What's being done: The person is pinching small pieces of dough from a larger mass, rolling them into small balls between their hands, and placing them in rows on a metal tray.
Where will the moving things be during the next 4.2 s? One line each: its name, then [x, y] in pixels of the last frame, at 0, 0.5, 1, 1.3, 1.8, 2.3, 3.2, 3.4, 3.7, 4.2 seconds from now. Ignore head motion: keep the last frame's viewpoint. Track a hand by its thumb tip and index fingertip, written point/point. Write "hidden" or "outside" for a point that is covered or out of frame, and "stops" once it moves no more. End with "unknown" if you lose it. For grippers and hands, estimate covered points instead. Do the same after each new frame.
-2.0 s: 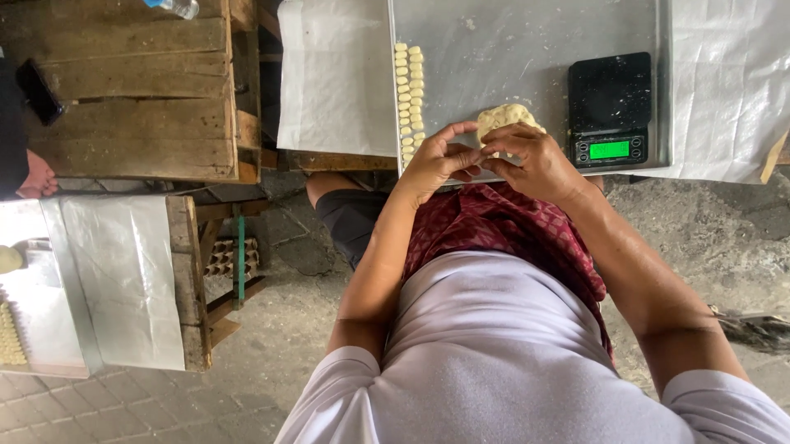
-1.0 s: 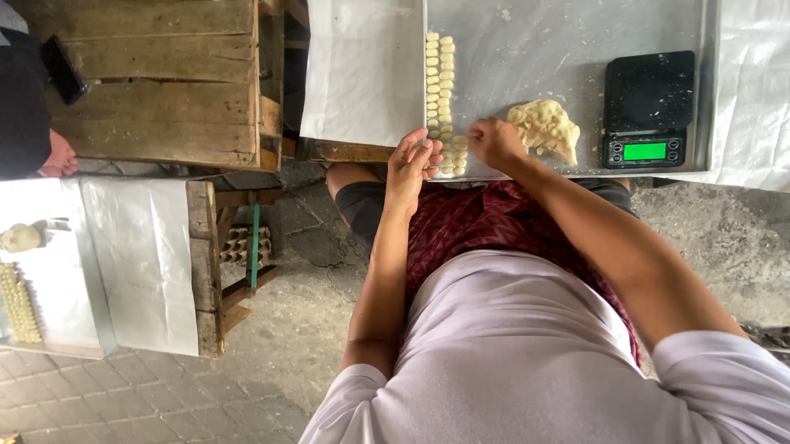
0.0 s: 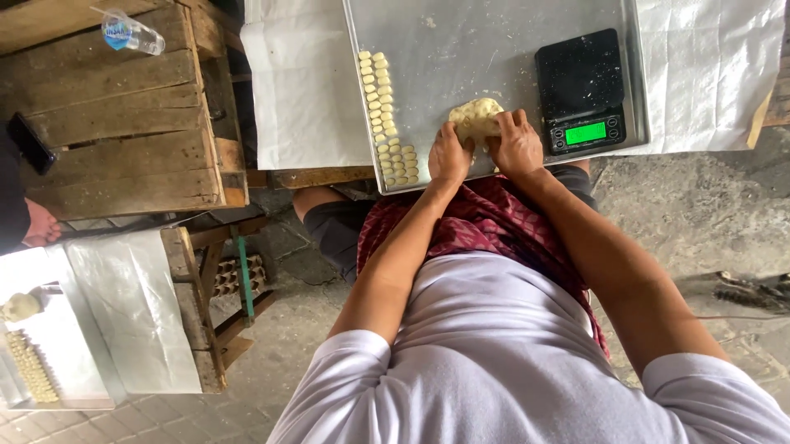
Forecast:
large dough mass: [476, 120] [476, 123] [471, 129] [475, 140] stops
small dough piece: hidden hidden [440, 139] [470, 148] [524, 119] [574, 92] [570, 74] stops
left hand: [472, 140]/[456, 127] [467, 151]/[462, 146] [444, 140]/[441, 132] [466, 147]/[465, 143] [470, 151]/[467, 146] [448, 140]/[451, 133] [447, 144]/[449, 144] [446, 145]/[449, 144] stops
right hand: [489, 136]/[496, 123] [491, 135]/[499, 123] [490, 140]/[497, 121] [463, 154]/[460, 134] [471, 155]/[466, 145] [573, 89]/[577, 89] [481, 167]/[482, 160] [481, 167]/[483, 160] [526, 125]/[518, 126] [575, 74]/[577, 70]

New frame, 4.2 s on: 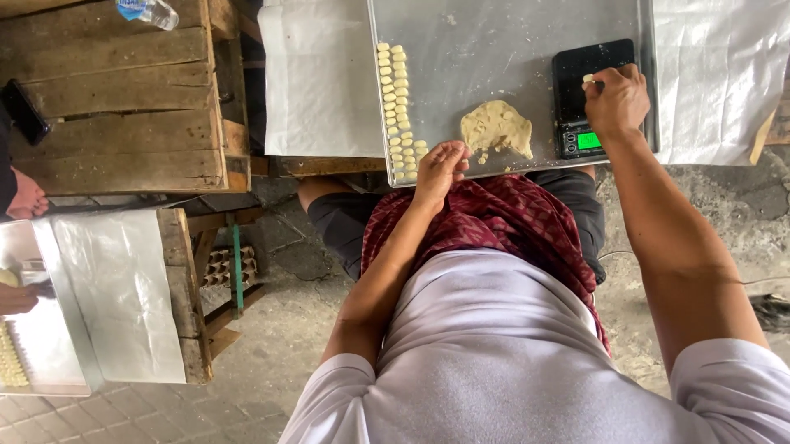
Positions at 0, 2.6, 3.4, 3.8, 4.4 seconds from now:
left hand: [462, 146]/[465, 144] [453, 174]/[469, 85] [455, 175]/[461, 79] [460, 174]/[462, 79] [454, 187]/[467, 89]
right hand: [591, 83]/[593, 79] [520, 125]/[537, 40] [475, 184]/[501, 112] [491, 173]/[499, 115] [510, 120]/[527, 55]

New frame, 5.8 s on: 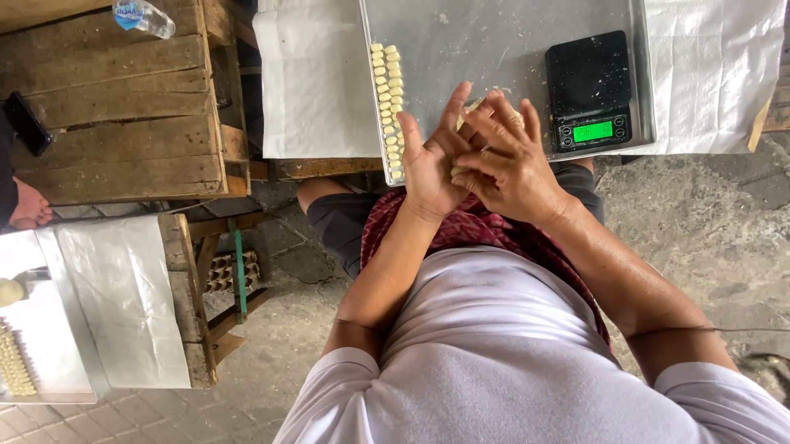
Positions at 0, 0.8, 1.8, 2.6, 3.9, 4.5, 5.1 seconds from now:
small dough piece: [458, 173] [487, 148] [453, 173] [415, 131] [422, 129] stops
left hand: [401, 114]/[471, 87] [479, 142]/[496, 141] [454, 177]/[451, 171] [369, 182]/[371, 175] [485, 130]/[468, 126] [468, 144]/[467, 140] [471, 142]/[474, 142]
right hand: [458, 169]/[457, 162] [476, 160]/[476, 137] [455, 177]/[449, 169] [420, 131]/[420, 125] [490, 128]/[497, 122] [494, 127]/[500, 119] [473, 145]/[468, 132]

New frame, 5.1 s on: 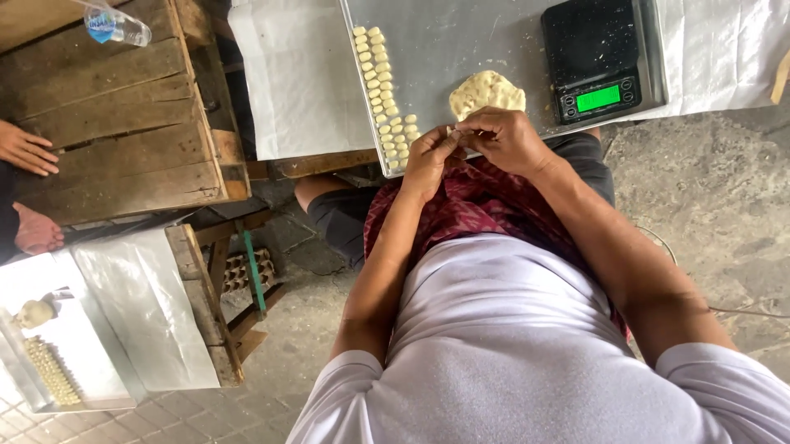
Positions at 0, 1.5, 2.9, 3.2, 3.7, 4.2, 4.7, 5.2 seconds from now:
small dough piece: [452, 131] [473, 130] hidden hidden [585, 56] stops
left hand: [461, 131]/[465, 130] [470, 147]/[469, 121] [497, 112]/[503, 116] [475, 117]/[476, 109] [473, 126]/[473, 120] [475, 133]/[478, 126] [478, 124]/[477, 127] [472, 125]/[474, 124]
right hand: [463, 135]/[456, 122] [474, 125]/[471, 116] [492, 118]/[492, 107] [547, 80]/[538, 81] [615, 44]/[615, 31] [668, 59]/[664, 42] [634, 35]/[635, 24] [588, 57]/[583, 50]

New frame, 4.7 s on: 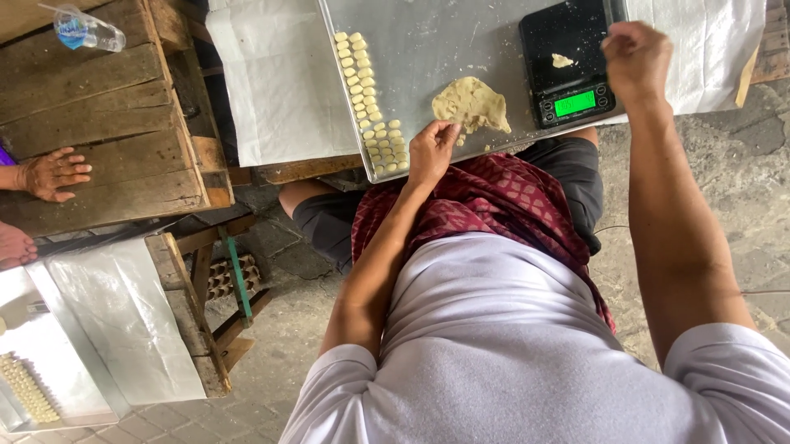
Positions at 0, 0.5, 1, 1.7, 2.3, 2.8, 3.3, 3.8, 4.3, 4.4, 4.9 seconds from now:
small dough piece: [562, 60] [561, 58] [463, 119] hidden hidden hidden hidden hidden hidden hidden hidden
left hand: [459, 128]/[459, 130] [454, 129]/[456, 128] [454, 115]/[465, 121] [459, 140]/[456, 99] [388, 131]/[402, 73] [436, 177]/[419, 92] [433, 184]/[426, 71] [447, 182]/[438, 82] [449, 199]/[430, 74] [456, 167]/[420, 58] [424, 183]/[433, 77]
right hand: [606, 40]/[606, 29] [564, 61]/[559, 54] [469, 127]/[468, 118] [460, 105]/[458, 59] [454, 123]/[453, 69] [485, 122]/[473, 51] [486, 130]/[469, 66] [510, 106]/[491, 6] [492, 140]/[480, 48] [474, 190]/[457, 103] [477, 139]/[501, 14]

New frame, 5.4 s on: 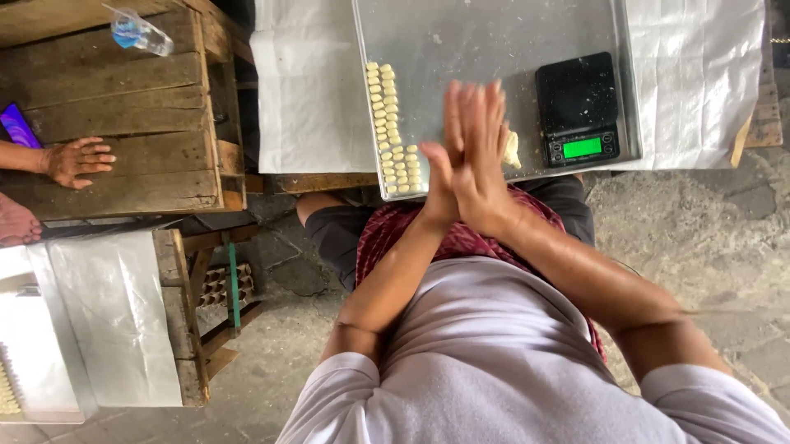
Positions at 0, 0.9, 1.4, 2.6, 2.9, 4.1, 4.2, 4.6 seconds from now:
large dough mass: [509, 147] [509, 147] [509, 147] [509, 147] [509, 147] [509, 147] [509, 147] [491, 131]
small dough piece: hidden [483, 146] [487, 162] [435, 195] [415, 148] [409, 138] stops
left hand: [414, 148]/[470, 88] [475, 143]/[481, 128] [483, 159]/[484, 123] [445, 206]/[433, 179] [409, 192]/[397, 176] [429, 182]/[427, 175] [455, 173]/[449, 167] [483, 149]/[469, 133]
right hand: [473, 167]/[481, 93] [472, 164]/[486, 136] [471, 179]/[477, 148] [443, 200]/[432, 197] [423, 155]/[422, 149] [485, 128]/[478, 124] [509, 144]/[503, 141] [502, 158]/[506, 150]

